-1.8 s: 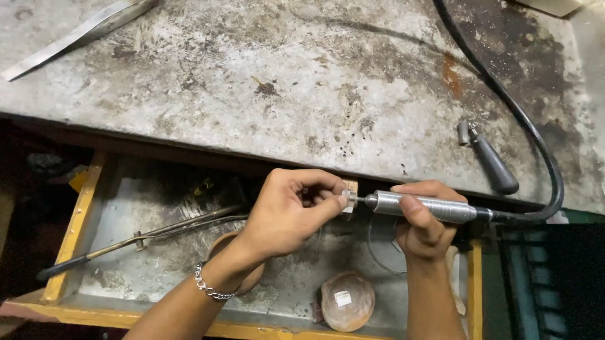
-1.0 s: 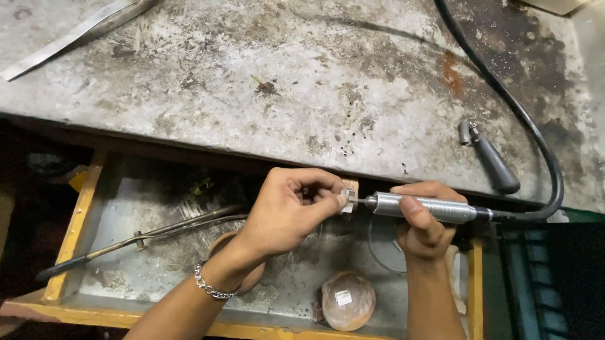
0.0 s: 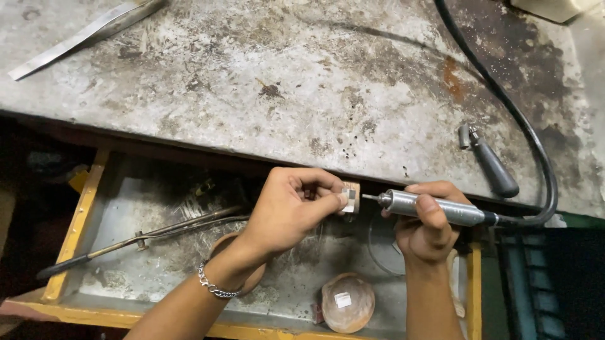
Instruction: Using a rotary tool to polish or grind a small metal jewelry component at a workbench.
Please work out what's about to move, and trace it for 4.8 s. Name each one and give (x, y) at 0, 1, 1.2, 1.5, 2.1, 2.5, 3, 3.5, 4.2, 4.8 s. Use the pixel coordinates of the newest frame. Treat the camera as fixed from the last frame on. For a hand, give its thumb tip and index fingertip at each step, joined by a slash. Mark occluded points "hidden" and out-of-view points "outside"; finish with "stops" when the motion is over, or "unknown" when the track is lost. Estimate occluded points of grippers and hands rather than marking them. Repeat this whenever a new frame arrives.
silver rotary tool handpiece: (436, 209) (431, 209) (432, 208) (431, 209) (426, 209) stops
right hand: (416, 204)/(405, 194) (408, 204)/(401, 193) (409, 202)/(401, 193) (408, 202)/(400, 193) (408, 202)/(403, 193) (405, 203)/(400, 192) (405, 204)/(400, 193) (401, 207)/(396, 198) (404, 206)/(398, 195) (401, 208)/(392, 199)

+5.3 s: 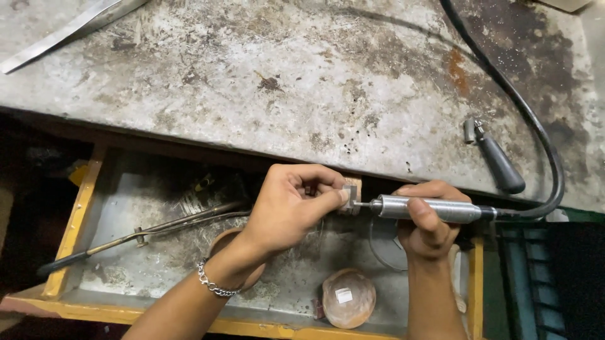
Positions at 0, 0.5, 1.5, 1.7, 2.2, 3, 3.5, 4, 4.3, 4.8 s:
right hand: (407, 205)/(399, 195) (414, 195)/(412, 199) (407, 201)/(400, 196) (407, 204)/(400, 195) (407, 206)/(400, 195) (406, 205)/(397, 195) (409, 204)/(402, 195) stops

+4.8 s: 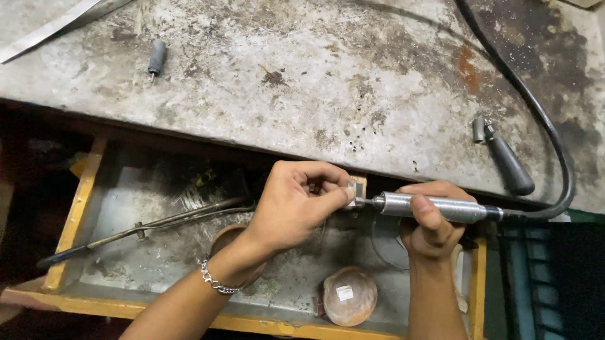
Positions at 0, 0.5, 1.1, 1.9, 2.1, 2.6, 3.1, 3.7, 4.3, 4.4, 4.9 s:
silver rotary tool handpiece: (434, 209) (434, 210) (439, 209) (434, 206) (432, 205) (430, 204) (430, 205) (460, 220) (420, 214) (416, 214) (426, 214)
small silver metal jewelry piece: (356, 195) (357, 194) (356, 194) (355, 196) (354, 196) (354, 197) (354, 195) (352, 196) (360, 203) (363, 200) (368, 208)
left hand: (349, 192)/(354, 187) (349, 191)/(356, 186) (349, 192)/(354, 187) (347, 192)/(350, 189) (346, 191)/(351, 188) (347, 193)/(352, 188) (346, 191)/(351, 186) (350, 195)/(349, 191) (357, 207)/(353, 201) (361, 209)/(359, 201) (367, 217)/(362, 213)
right hand: (415, 203)/(406, 191) (412, 205)/(405, 193) (420, 203)/(408, 197) (414, 201)/(406, 190) (408, 186)/(399, 186) (413, 194)/(405, 187) (413, 201)/(403, 194) (465, 238)/(451, 197) (379, 212)/(404, 202) (372, 214)/(399, 202) (386, 208)/(415, 200)

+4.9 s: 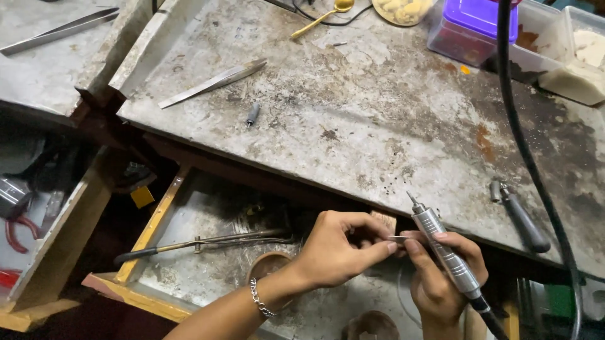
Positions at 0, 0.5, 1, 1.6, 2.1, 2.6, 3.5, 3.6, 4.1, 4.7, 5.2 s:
silver rotary tool handpiece: (446, 250) (446, 249) (440, 245) (450, 247) (450, 248) (449, 247) (451, 246) (449, 244) (437, 241) (452, 248) (454, 246)
small silver metal jewelry piece: (397, 239) (397, 236) (396, 243) (401, 242) (404, 243) (404, 243) (405, 241) (403, 240) (396, 236) (387, 224) (388, 223)
left hand: (396, 244)/(392, 241) (400, 244)/(395, 245) (403, 255)/(394, 256) (361, 296)/(358, 294) (322, 177)/(315, 182) (299, 188)/(287, 192) (382, 256)/(382, 241) (383, 228)/(387, 221) (391, 231)/(397, 229) (384, 221)/(385, 224) (386, 221)/(387, 224)
right hand: (412, 243)/(436, 238) (410, 243)/(434, 236) (408, 244)/(425, 231) (417, 245)/(433, 233) (416, 248)/(434, 235) (415, 246)/(432, 234) (417, 242)/(435, 232) (416, 242)/(433, 232) (406, 236)/(420, 228) (445, 242)/(437, 236) (449, 238)/(440, 236)

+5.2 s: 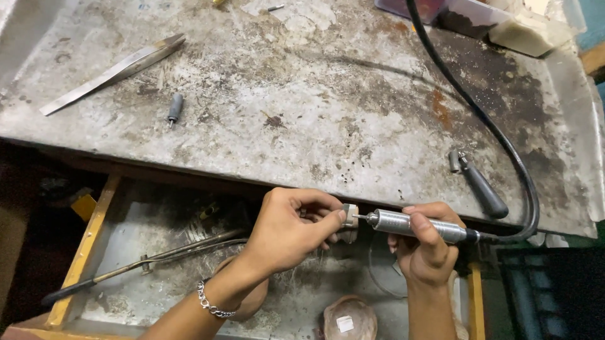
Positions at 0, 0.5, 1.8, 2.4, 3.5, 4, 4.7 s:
silver rotary tool handpiece: (421, 227) (419, 226) (414, 227) (413, 230) stops
right hand: (415, 219)/(405, 217) (412, 218)/(405, 217) (408, 220)/(399, 216) (403, 223)/(398, 219) (403, 224)/(399, 220) (401, 222)/(396, 220) (398, 219)/(394, 222)

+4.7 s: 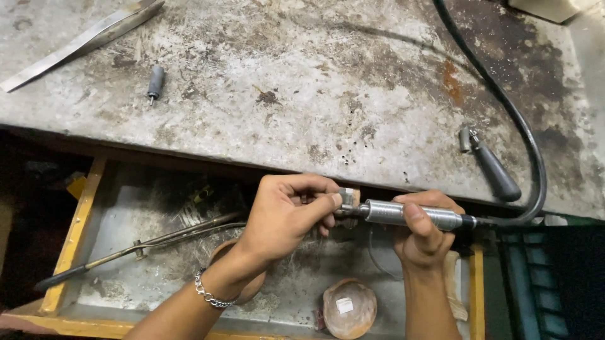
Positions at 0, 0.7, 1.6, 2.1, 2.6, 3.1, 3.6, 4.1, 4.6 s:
right hand: (402, 203)/(397, 207) (399, 199)/(396, 209) (413, 211)/(406, 204) (415, 210)/(406, 199) (411, 202)/(405, 202) (409, 204)/(408, 205) (413, 198)/(406, 204) (410, 205)/(406, 200) (408, 201)/(404, 197)

